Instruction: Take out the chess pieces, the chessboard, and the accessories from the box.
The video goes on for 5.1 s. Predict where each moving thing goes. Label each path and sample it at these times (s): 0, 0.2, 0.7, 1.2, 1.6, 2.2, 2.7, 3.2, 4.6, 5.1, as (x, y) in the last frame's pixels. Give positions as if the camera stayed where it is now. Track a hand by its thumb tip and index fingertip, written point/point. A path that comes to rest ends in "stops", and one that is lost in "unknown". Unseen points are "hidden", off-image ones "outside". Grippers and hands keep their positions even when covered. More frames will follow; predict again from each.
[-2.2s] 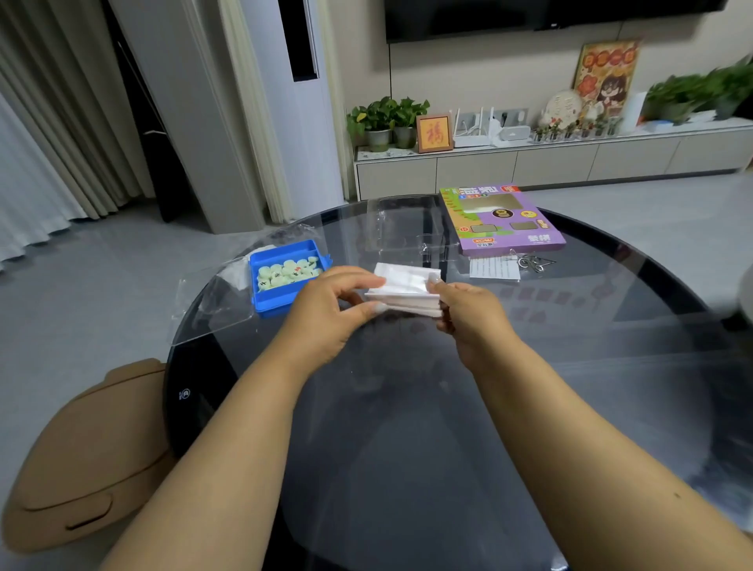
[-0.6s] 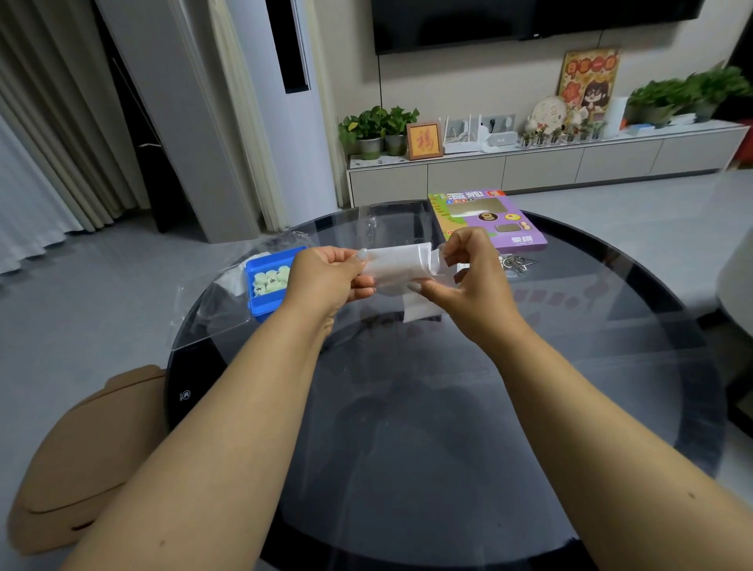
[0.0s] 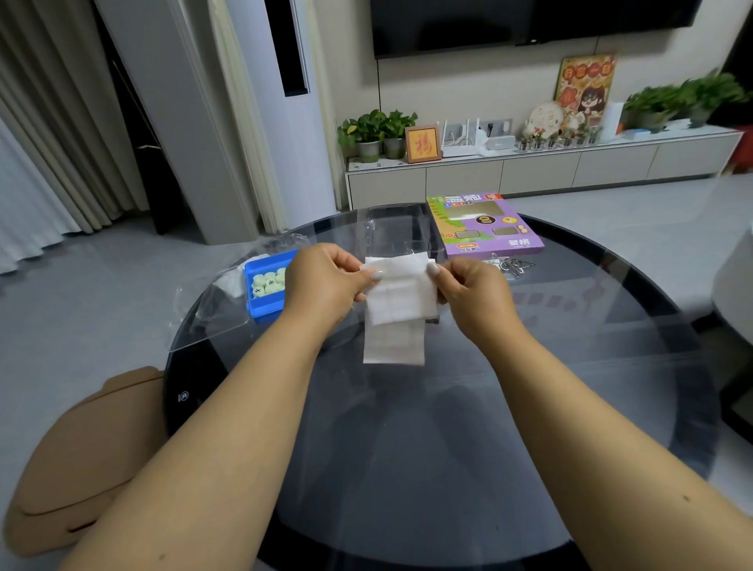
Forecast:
paper chessboard with red grid: (398, 304) (389, 299) (396, 279) (437, 316) (434, 322) (407, 317) (416, 314) (402, 326) (419, 411) (413, 407)
left hand: (382, 269)/(361, 273) (378, 260)/(368, 270) (377, 225)/(372, 234) (392, 227)/(377, 217) (423, 236)/(419, 249) (354, 264)/(345, 272) (354, 259)/(348, 284) (337, 254)/(332, 274) (404, 369)/(384, 328) (399, 365)/(378, 324)
right hand: (430, 262)/(437, 286) (423, 265)/(440, 251) (428, 258)/(434, 245) (418, 251)/(443, 275) (411, 254)/(434, 282) (443, 260)/(440, 281) (468, 245)/(458, 268) (448, 251)/(452, 288) (415, 308)/(433, 285) (417, 330)/(436, 297)

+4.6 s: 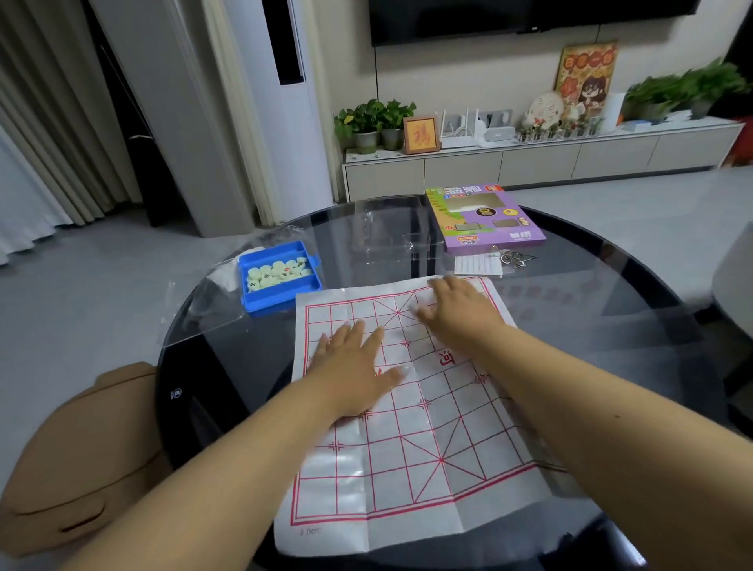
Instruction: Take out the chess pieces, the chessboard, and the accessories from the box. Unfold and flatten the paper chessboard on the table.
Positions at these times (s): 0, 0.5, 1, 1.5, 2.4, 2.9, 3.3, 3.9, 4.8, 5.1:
paper chessboard with red grid: (418, 406) (405, 347) stops
blue plastic box with clear hinged lid: (279, 274) (279, 274) (279, 274) (242, 270) (215, 285) (214, 289) (209, 296) (208, 308) (192, 298) (177, 302)
left hand: (403, 365)/(382, 323) (398, 361)/(376, 319) (250, 289)/(261, 301) (218, 305)/(243, 327) (206, 302)/(213, 298) (217, 307)/(231, 295) (216, 313)/(232, 301) (220, 317)/(231, 308) (187, 311)/(195, 300) (172, 316)/(179, 307)
right hand: (414, 303)/(432, 279) (417, 325)/(435, 291) (316, 281)/(330, 272) (292, 248)/(304, 260) (295, 304)/(324, 284) (234, 267)/(256, 259) (227, 278)/(247, 260) (227, 287)/(244, 297) (229, 249)/(245, 273) (248, 320)/(268, 330)

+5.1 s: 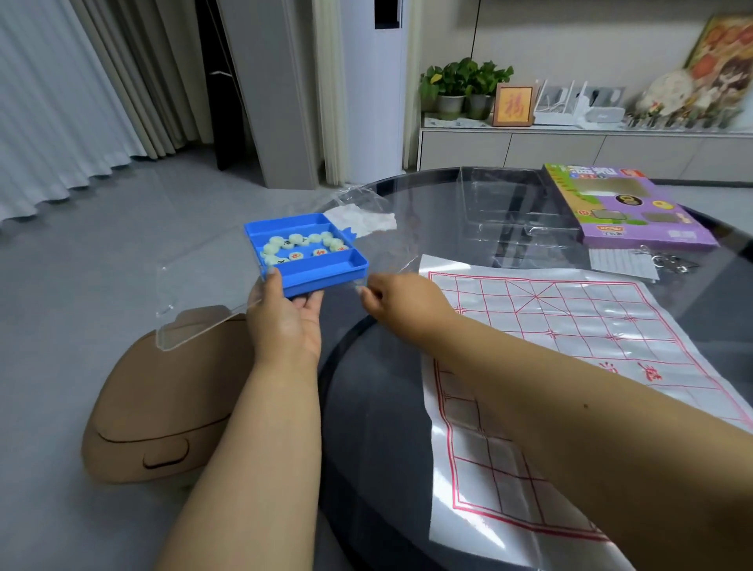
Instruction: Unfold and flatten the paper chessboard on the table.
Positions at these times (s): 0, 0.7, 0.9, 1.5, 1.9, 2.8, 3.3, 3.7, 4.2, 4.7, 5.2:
blue plastic box with clear hinged lid: (306, 252) (307, 247) (310, 248) (311, 251) (311, 250) (322, 244) (327, 244) (324, 242) (328, 241) (331, 251) (340, 259)
handful of round cream chess pieces: hidden (358, 312) (368, 326) (364, 326) (368, 325) (378, 322) stops
left hand: (279, 265)/(284, 257) (279, 264)/(283, 257) (279, 265)/(286, 258) (281, 265)/(288, 260) (282, 266)/(288, 260) (286, 266)/(295, 256) (290, 265)/(298, 256) (281, 268)/(296, 256) (301, 266)/(314, 255) (309, 264)/(324, 255) (313, 267)/(328, 257)
right hand: (360, 284)/(379, 299) (336, 315)/(348, 309) (356, 286)/(354, 301) (351, 311)/(348, 305) (339, 318)/(329, 295) (367, 231)/(354, 224) (378, 219)/(358, 203) (376, 220)/(354, 197) (340, 236)/(342, 226) (309, 228)/(330, 217) (298, 242)/(315, 236)

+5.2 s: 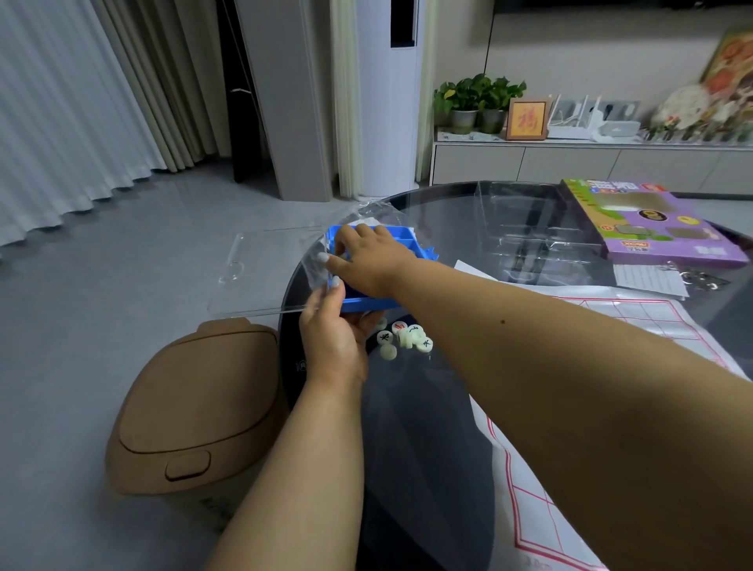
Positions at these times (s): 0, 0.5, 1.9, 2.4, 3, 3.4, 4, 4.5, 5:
blue plastic box with clear hinged lid: (365, 273) (366, 276) (364, 274) (365, 274) (367, 270) (354, 262) (300, 264) (310, 264) (325, 260)
handful of round cream chess pieces: hidden hidden hidden (352, 260) (354, 256) (371, 242) (393, 291) (405, 318) (408, 310)
left hand: (339, 281)/(353, 271) (339, 282)/(351, 274) (336, 279)/(349, 271) (338, 280)/(351, 269) (338, 277)/(348, 268) (326, 276)/(332, 264) (280, 284)/(279, 278) (285, 284)/(286, 280) (296, 282)/(298, 276)
right hand: (324, 256)/(339, 250) (335, 258)/(358, 258) (358, 254)/(367, 266) (349, 249)/(367, 268) (357, 236)/(379, 256) (355, 196)/(374, 226) (379, 267)/(403, 287) (373, 288)/(393, 298) (437, 225)/(414, 245)

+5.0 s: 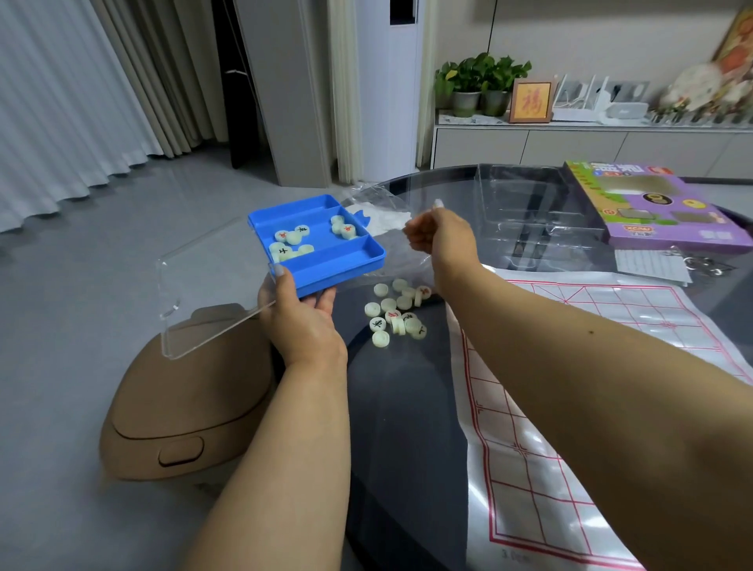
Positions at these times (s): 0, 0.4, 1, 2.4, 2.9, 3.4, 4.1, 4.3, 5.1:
blue plastic box with clear hinged lid: (315, 245) (330, 243) (336, 245) (352, 253) (351, 257) (354, 256) (356, 256) (357, 255) (313, 241)
left hand: (285, 267)/(288, 261) (299, 266)/(306, 254) (305, 264)/(312, 252) (322, 264)/(335, 258) stops
right hand: (432, 209)/(408, 229) (366, 190)/(372, 231) (337, 185)/(326, 202) (309, 239)/(323, 237) (312, 258)/(308, 234) (326, 257)/(309, 227) (316, 235)/(337, 256) (312, 235)/(342, 258) (408, 184)/(410, 233)

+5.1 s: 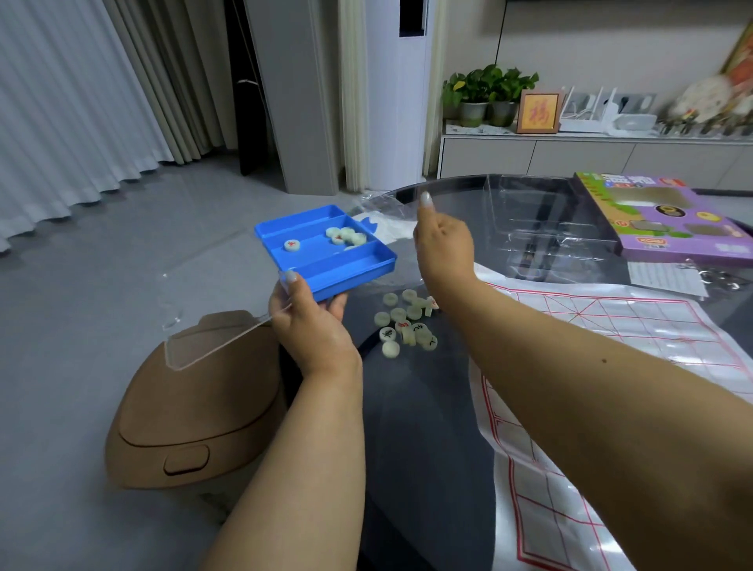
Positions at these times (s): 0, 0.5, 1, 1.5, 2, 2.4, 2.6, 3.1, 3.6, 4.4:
blue plastic box with clear hinged lid: (325, 250) (298, 258) (301, 256) (318, 251) (320, 249) (332, 248) (339, 250) (336, 249) (358, 253) (361, 253)
left hand: (291, 274)/(296, 268) (272, 282)/(274, 280) (274, 280)/(276, 279) (287, 275)/(292, 270) (300, 273)/(306, 263) (310, 272)/(315, 259) (313, 272)/(319, 260) (308, 271)/(314, 262) (325, 267)/(335, 259) (331, 269)/(342, 264)
right hand: (420, 194)/(421, 243) (379, 250)/(401, 284) (372, 272)/(400, 290) (399, 202)/(385, 213) (340, 215)/(335, 205) (332, 191)/(339, 218) (329, 194)/(328, 223) (351, 189)/(366, 244) (329, 225)/(342, 230) (319, 235)/(324, 231)

